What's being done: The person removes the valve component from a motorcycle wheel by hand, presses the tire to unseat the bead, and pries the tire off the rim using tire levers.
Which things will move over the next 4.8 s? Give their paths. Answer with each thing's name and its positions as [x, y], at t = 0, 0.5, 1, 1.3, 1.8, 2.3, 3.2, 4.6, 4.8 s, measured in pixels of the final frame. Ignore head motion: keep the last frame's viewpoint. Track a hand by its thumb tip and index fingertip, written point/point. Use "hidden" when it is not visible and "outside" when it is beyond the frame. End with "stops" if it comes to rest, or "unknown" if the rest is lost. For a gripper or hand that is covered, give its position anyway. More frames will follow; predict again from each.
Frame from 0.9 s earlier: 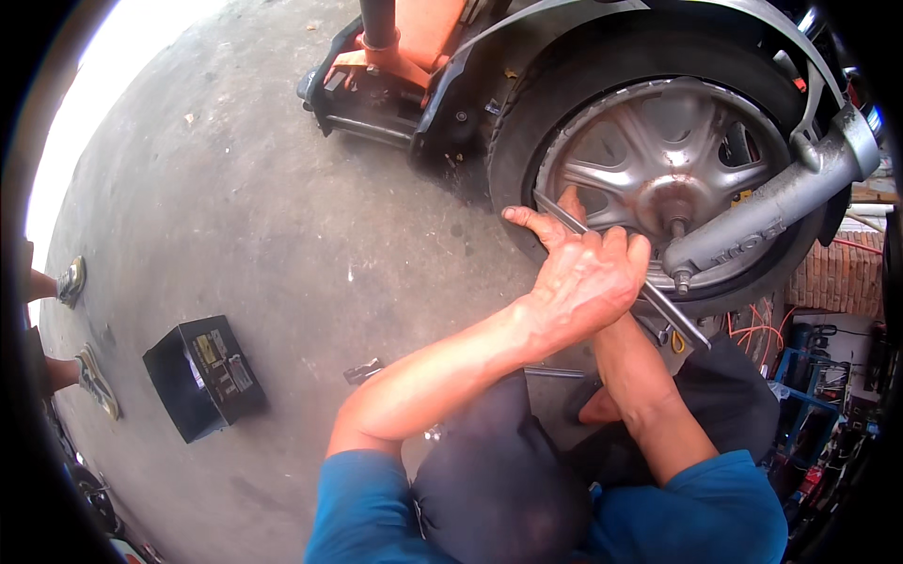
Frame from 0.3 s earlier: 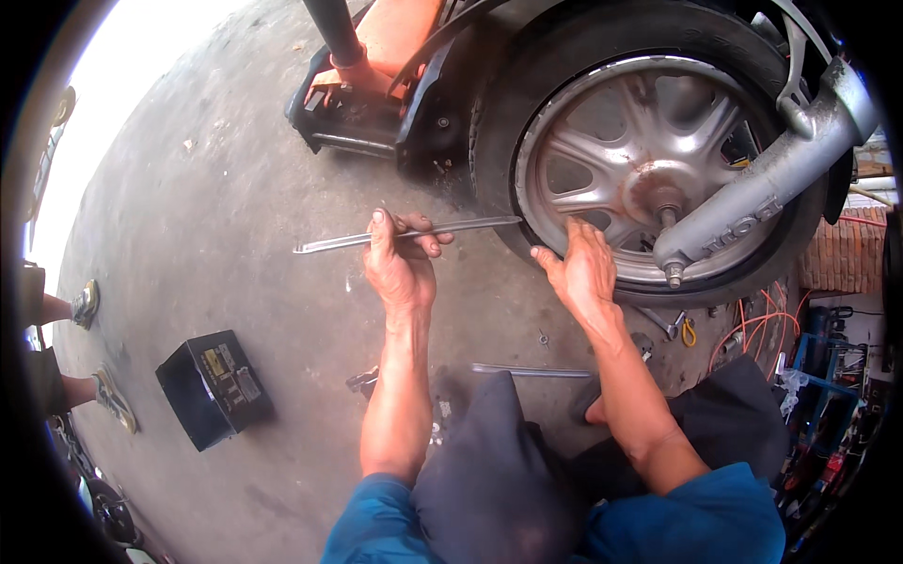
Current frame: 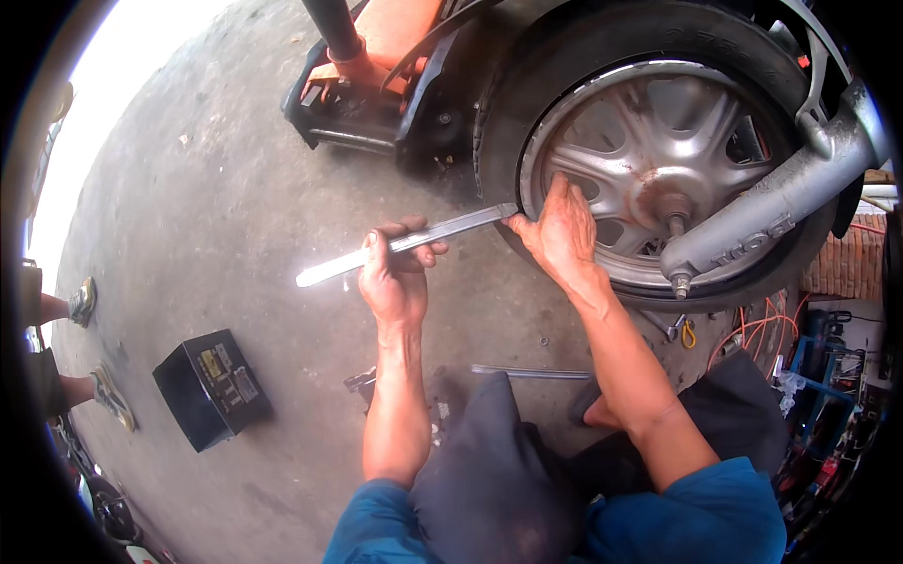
steel tire lever: [406, 244] [434, 230] [452, 287] [572, 302] [411, 188] [378, 244] [405, 179] [421, 300] [443, 305]
left hand: [371, 233]/[397, 229] [416, 240]/[418, 230] [485, 252]/[501, 248] [568, 297]/[570, 283] [402, 170]/[421, 179] [372, 250]/[378, 227] [399, 187]/[401, 176] [421, 309]/[410, 307] [450, 226]/[449, 224]
right hand: [515, 222]/[557, 182] [510, 217]/[548, 197] [500, 215]/[549, 196] [500, 221]/[548, 190] [519, 254]/[562, 204] [508, 189]/[565, 138] [500, 174]/[558, 144] [521, 233]/[558, 192] [533, 230]/[561, 200]

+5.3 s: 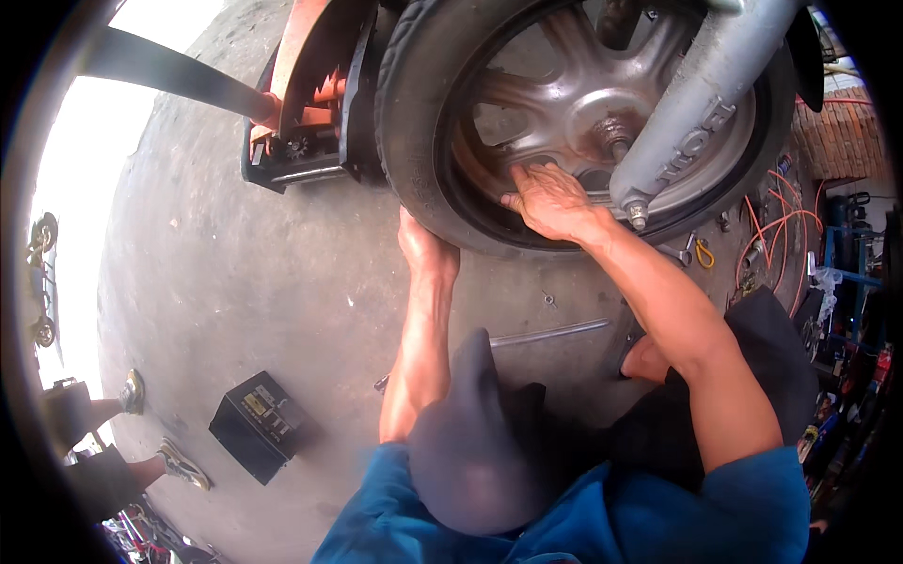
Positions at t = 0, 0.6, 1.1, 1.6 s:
silver motorcycle wheel with black tire: [586, 113] [543, 104] [549, 94] [556, 92]
left hand: [407, 188]/[424, 173] [440, 224]/[444, 210] [486, 252]/[488, 240] [520, 261]/[525, 254]
right hand: [510, 199]/[523, 184] [508, 271]/[521, 246] [521, 268]/[528, 251] [523, 233]/[523, 231]

